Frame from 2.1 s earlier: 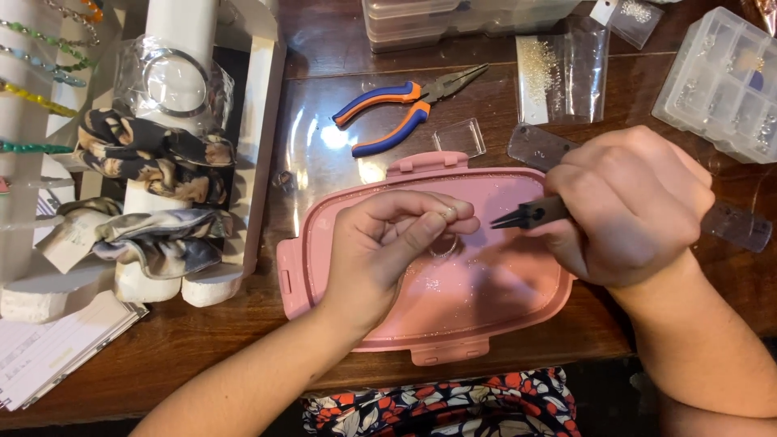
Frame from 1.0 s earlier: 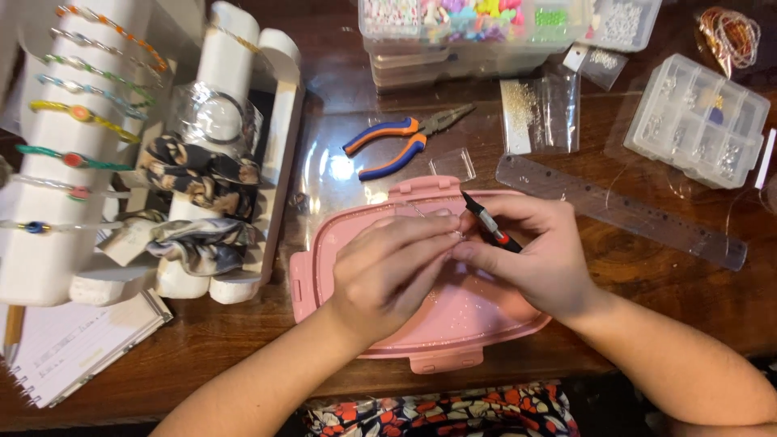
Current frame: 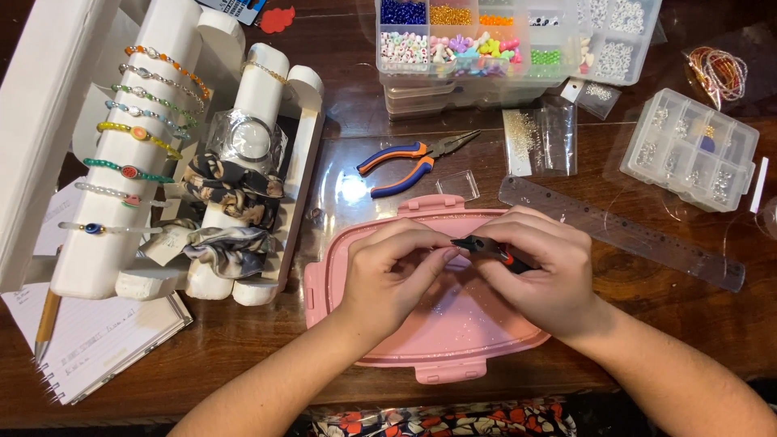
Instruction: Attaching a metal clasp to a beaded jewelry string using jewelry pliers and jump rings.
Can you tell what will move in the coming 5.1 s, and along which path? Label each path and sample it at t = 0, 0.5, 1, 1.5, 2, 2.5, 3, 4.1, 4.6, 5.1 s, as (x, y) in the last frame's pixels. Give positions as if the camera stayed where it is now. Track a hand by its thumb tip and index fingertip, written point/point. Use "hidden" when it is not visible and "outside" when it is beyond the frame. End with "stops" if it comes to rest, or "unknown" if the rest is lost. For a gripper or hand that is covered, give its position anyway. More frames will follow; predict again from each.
black-handled round-nose pliers: (500, 254) (501, 250) (502, 251) (500, 253) (496, 256) (492, 276) (481, 264) (483, 271) (485, 271) (527, 239)
thin pale beaded bracelet: (454, 262) (456, 256) (457, 258) (450, 271) (460, 283) (463, 263) (459, 254) (456, 238) (454, 242) (453, 249)
left hand: (451, 251)/(453, 245) (451, 251)/(454, 249) (453, 253)/(456, 252) (453, 258)/(455, 260) (453, 280)/(455, 274) (449, 268)/(454, 266) (446, 268)/(455, 263) (450, 273)/(457, 272) (454, 273)/(453, 272) (442, 258)/(444, 254)
right hand: (475, 243)/(473, 248) (473, 243)/(472, 246) (470, 245)/(472, 247) (472, 250)/(470, 252) (462, 262)/(466, 265) (484, 275)/(488, 247) (479, 256)/(484, 243) (491, 271)/(489, 254) (470, 289)/(492, 252) (507, 260)/(521, 220)

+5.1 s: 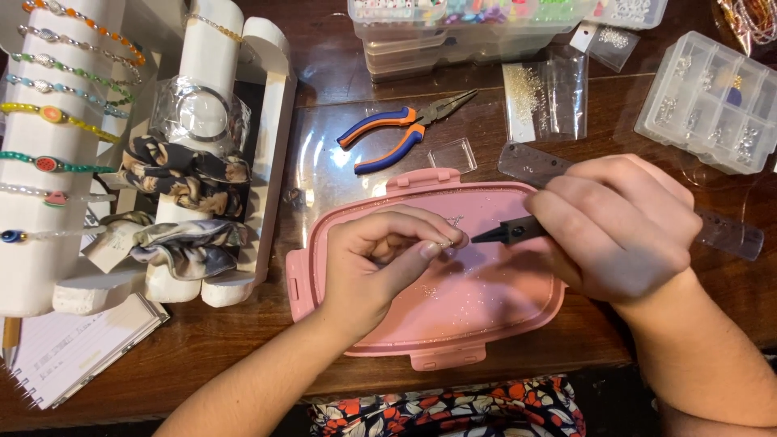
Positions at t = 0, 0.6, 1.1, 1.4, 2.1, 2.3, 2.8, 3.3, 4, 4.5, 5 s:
black-handled round-nose pliers: (538, 226) (502, 224) (487, 248) (482, 229) (490, 251) (496, 227) (496, 224) (496, 229) (490, 249) (497, 256) (509, 237)
thin pale beaded bracelet: (450, 237) (405, 219) (411, 229) (393, 223) (397, 232) (376, 227) (360, 220) (359, 205) (403, 239) (413, 231) (397, 241)
left hand: (438, 247)/(441, 243) (403, 197)/(388, 226) (458, 256)/(451, 213) (436, 244)/(374, 235) (448, 260)/(435, 227) (426, 233)/(365, 247) (399, 213)/(336, 227) (413, 226)/(348, 240) (439, 265)/(387, 247) (442, 265)/(406, 263) (413, 240)/(384, 253)
right hand: (514, 252)/(529, 201) (492, 248)/(507, 229) (482, 276)/(487, 266) (488, 247)/(500, 228) (496, 266)/(518, 253) (503, 244)/(516, 232) (515, 228)/(517, 223) (516, 231)/(521, 229) (493, 263)/(507, 250) (506, 272)/(523, 253) (517, 250)/(531, 238)

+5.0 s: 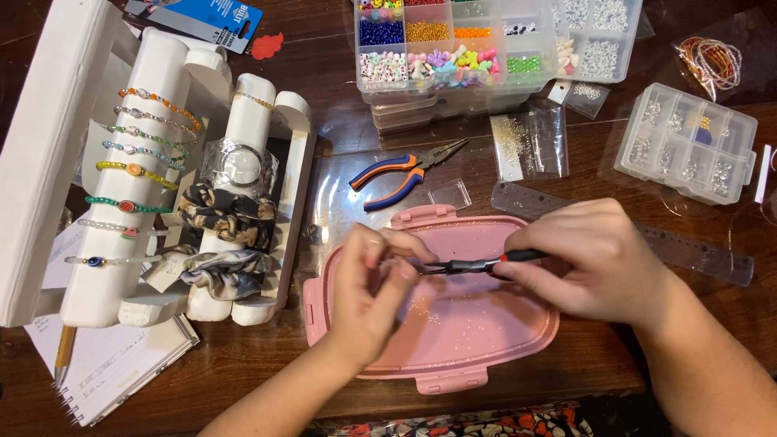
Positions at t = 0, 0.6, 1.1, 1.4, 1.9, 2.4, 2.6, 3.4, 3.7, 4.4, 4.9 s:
black-handled round-nose pliers: (495, 262) (500, 255) (518, 241) (498, 276) (501, 273) (489, 274) stops
thin pale beaded bracelet: (395, 265) (377, 270) (399, 264) (402, 261) (438, 262) (464, 259) (572, 172) (771, 11) outside outside (554, 121)
clear plastic bag of bracelets: (710, 63) (710, 63) (710, 63) (710, 63) (710, 63) (710, 63) (710, 63) (710, 63) (717, 64) outside (524, 291)
left hand: (409, 263)/(383, 274) (416, 276)/(366, 306) (394, 239)/(392, 278) (393, 225)/(395, 256) (438, 256)/(448, 259) (449, 262)/(456, 238) (434, 260)/(447, 230) (440, 272)/(456, 270) (440, 271)/(455, 270) (435, 265)/(447, 258) (487, 211)/(470, 143)
right hand: (497, 271)/(511, 261) (509, 256)/(517, 249) (515, 236)/(539, 245) (491, 270)/(505, 266) (479, 261)/(481, 233) (473, 256)/(467, 258) (638, 72)/(624, 70) (744, 37)/outside (737, 55)/outside outside (517, 153)/(595, 134)

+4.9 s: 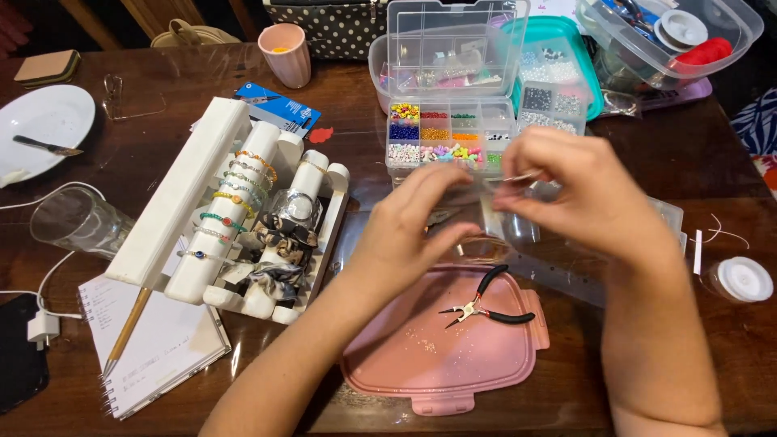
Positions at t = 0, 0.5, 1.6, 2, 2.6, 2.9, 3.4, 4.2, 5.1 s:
thin pale beaded bracelet: (516, 180) (478, 197) (488, 185) (481, 181) (452, 203) hidden hidden hidden hidden
clear plastic bag of bracelets: (486, 231) (456, 223) (467, 217) (446, 236) (455, 242) (449, 244) (441, 236) (629, 130) (601, 160)
left hand: (477, 229)/(467, 187) (443, 214)/(435, 210) (434, 232)/(437, 224) (411, 237)/(416, 232) (430, 254)/(421, 247) (425, 253)/(423, 239) (417, 236)/(429, 216) (477, 323)/(484, 327) (433, 267)/(415, 259)
right hand: (496, 199)/(538, 187) (469, 208)/(483, 201) (487, 201)/(517, 185) (486, 174)/(501, 193) (465, 199)/(467, 207) (463, 225)/(455, 209) (451, 227)/(457, 220) (678, 104)/(681, 102) (526, 175)/(503, 177)

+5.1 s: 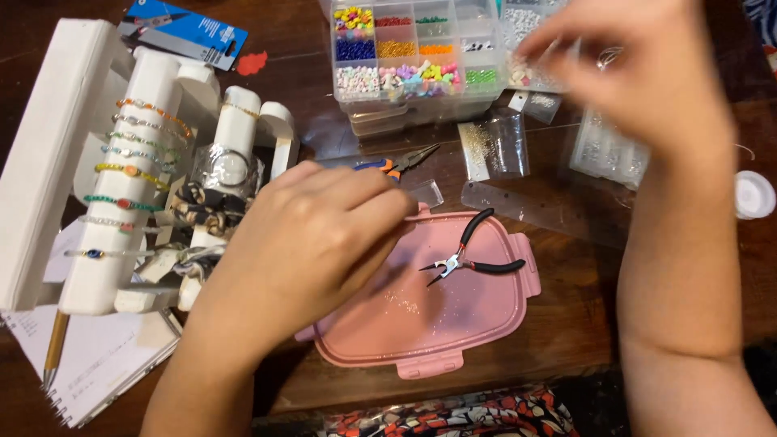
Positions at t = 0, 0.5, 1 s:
left hand: (407, 238)/(382, 230) (373, 232)/(385, 224) (419, 240)/(421, 244)
right hand: (520, 94)/(490, 101) (476, 228)/(464, 216) (470, 224)/(467, 221)

